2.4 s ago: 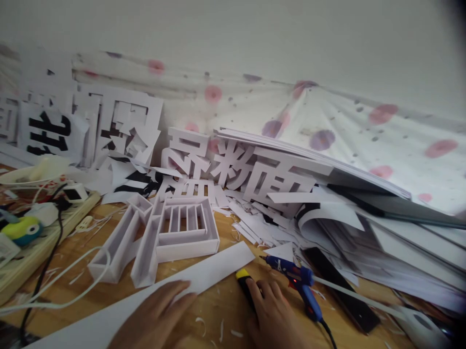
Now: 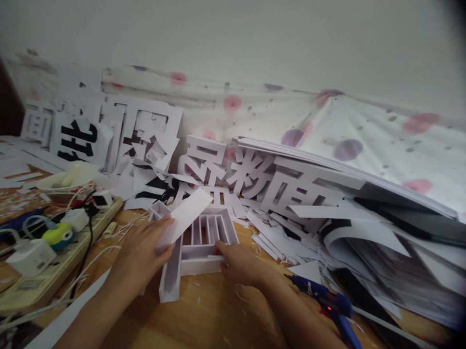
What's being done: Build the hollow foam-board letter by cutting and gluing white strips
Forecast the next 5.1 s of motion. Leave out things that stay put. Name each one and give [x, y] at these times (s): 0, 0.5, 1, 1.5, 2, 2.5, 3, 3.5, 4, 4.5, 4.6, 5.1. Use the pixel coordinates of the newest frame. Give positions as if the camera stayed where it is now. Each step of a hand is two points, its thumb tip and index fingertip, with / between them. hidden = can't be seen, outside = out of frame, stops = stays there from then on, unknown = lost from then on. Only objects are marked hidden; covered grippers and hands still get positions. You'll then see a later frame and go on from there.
long white foam-board strip: [109, 279] [174, 224] [189, 184] [185, 217] [178, 222] [182, 220] stops
small white foam-board piece: hidden hidden hidden [242, 261] [236, 261] [237, 262] [240, 273] [240, 269] [228, 266] [224, 317] [224, 315] [191, 337]
hollow white foam-board letter: [188, 244] [192, 251] [196, 259] [198, 269] [198, 269] [202, 259] [198, 258] [199, 256] [196, 264] [198, 268] [198, 270] [200, 272]
left hand: [169, 239]/[174, 220] [222, 205]/[228, 185] [257, 183]/[273, 169] [228, 227]/[242, 219] [227, 229]/[233, 222] [192, 265]/[212, 240] [197, 263]/[216, 245] [195, 260]/[214, 245] [195, 259]/[211, 247] [187, 264]/[197, 250] [181, 276]/[194, 257] [176, 290]/[190, 273]

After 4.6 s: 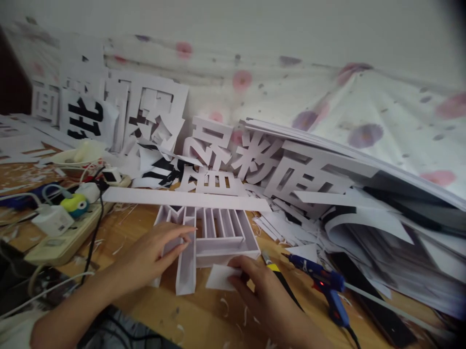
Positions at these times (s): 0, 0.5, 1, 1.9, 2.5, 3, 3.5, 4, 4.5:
small white foam-board piece: [222, 278] [192, 293] [189, 291] [189, 290] [190, 290] [192, 293] [236, 300] [240, 296] [240, 298]
yellow and black utility knife: [282, 283] [282, 283] [282, 283] [282, 283] [282, 283] [282, 283] [282, 283] [290, 297] [305, 307]
left hand: [184, 243]/[197, 230] [179, 255]/[192, 243] [180, 256]/[192, 246] [179, 259]/[193, 249] [180, 258]/[193, 249] [178, 257]/[192, 246] [219, 331]/[242, 324] [230, 317]/[239, 281] [219, 312]/[238, 303]
right hand: [234, 280]/[225, 276] [205, 292]/[197, 294] [201, 291]/[193, 295] [203, 291]/[196, 294] [204, 292]/[198, 289] [207, 297]/[200, 298] [248, 322]/[244, 321] [285, 304]/[286, 282] [310, 320]/[294, 295]

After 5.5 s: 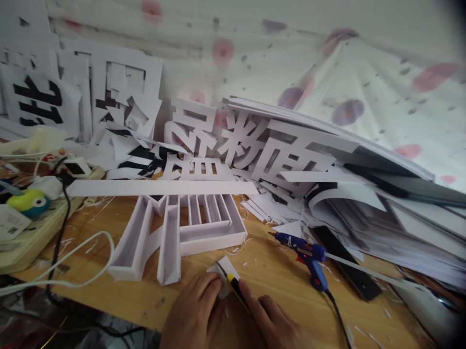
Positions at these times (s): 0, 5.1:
left hand: [219, 299]/[227, 286] [215, 291]/[220, 281]

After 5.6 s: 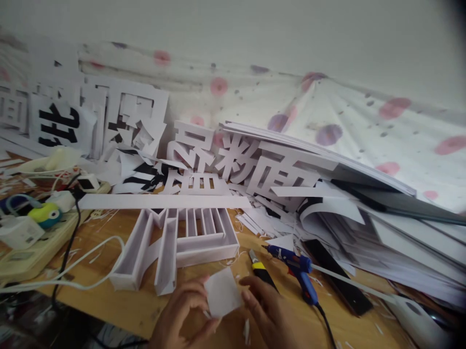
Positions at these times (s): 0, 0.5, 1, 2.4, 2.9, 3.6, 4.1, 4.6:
small white foam-board piece: [221, 293] [219, 305] [210, 308] [166, 273] [161, 289] [160, 289] [163, 272] [164, 275]
narrow white foam-board offcut: hidden hidden [226, 295] [205, 323] stops
left hand: [209, 312]/[206, 314] [216, 328]/[209, 311] [215, 322]/[205, 282] [155, 259]/[176, 247] [160, 258]/[177, 245] stops
right hand: [243, 291]/[237, 287] [224, 287]/[221, 308] [223, 287]/[219, 303] [171, 270]/[159, 266] [168, 282]/[161, 289] [162, 286]/[161, 285] [171, 262]/[164, 270] [170, 266]/[163, 267]

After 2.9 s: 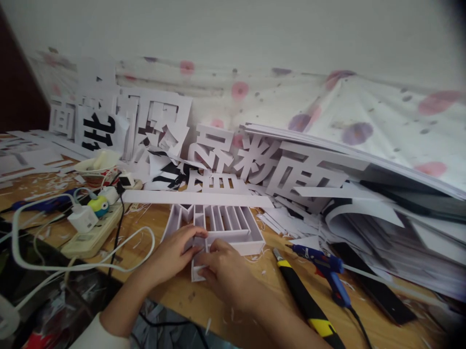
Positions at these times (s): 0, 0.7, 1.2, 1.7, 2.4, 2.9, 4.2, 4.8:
small white foam-board piece: [198, 272] [196, 273] [201, 257] [202, 260] [259, 254] [262, 266] [261, 265] [262, 269]
yellow and black utility knife: [304, 297] [304, 297] [304, 297] [304, 297] [288, 269] [304, 277] [279, 285] [282, 281]
left hand: [196, 245]/[209, 235] [196, 247]/[208, 234] [197, 243]/[207, 234] [197, 245]/[208, 234] [267, 235]/[259, 249] [268, 246]/[260, 260] stops
right hand: [204, 268]/[198, 273] [198, 271]/[196, 270] [207, 249]/[201, 256] [207, 252]/[200, 253] [279, 267]/[277, 252] [304, 288]/[294, 259] [284, 289]/[276, 280] [285, 285]/[279, 277]

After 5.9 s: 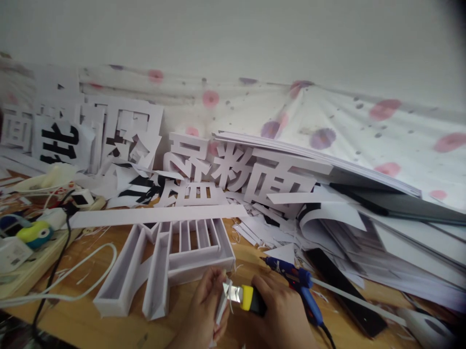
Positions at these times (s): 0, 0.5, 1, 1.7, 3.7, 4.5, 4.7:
small white foam-board piece: [223, 303] [216, 302] [203, 285] [232, 310] hidden [226, 292] [225, 293]
yellow and black utility knife: [256, 302] [266, 293] [262, 286] [267, 284] [246, 313] [253, 303] [254, 302]
left hand: [225, 273]/[226, 285] [222, 273]/[220, 290] [211, 273]/[217, 276] [242, 297]/[229, 272] unknown
right hand: [257, 304]/[252, 300] [262, 297]/[254, 289] [260, 290]/[253, 276] [260, 283]/[256, 270] [243, 314]/[241, 304] [253, 306]/[246, 297] [255, 305]/[248, 296]

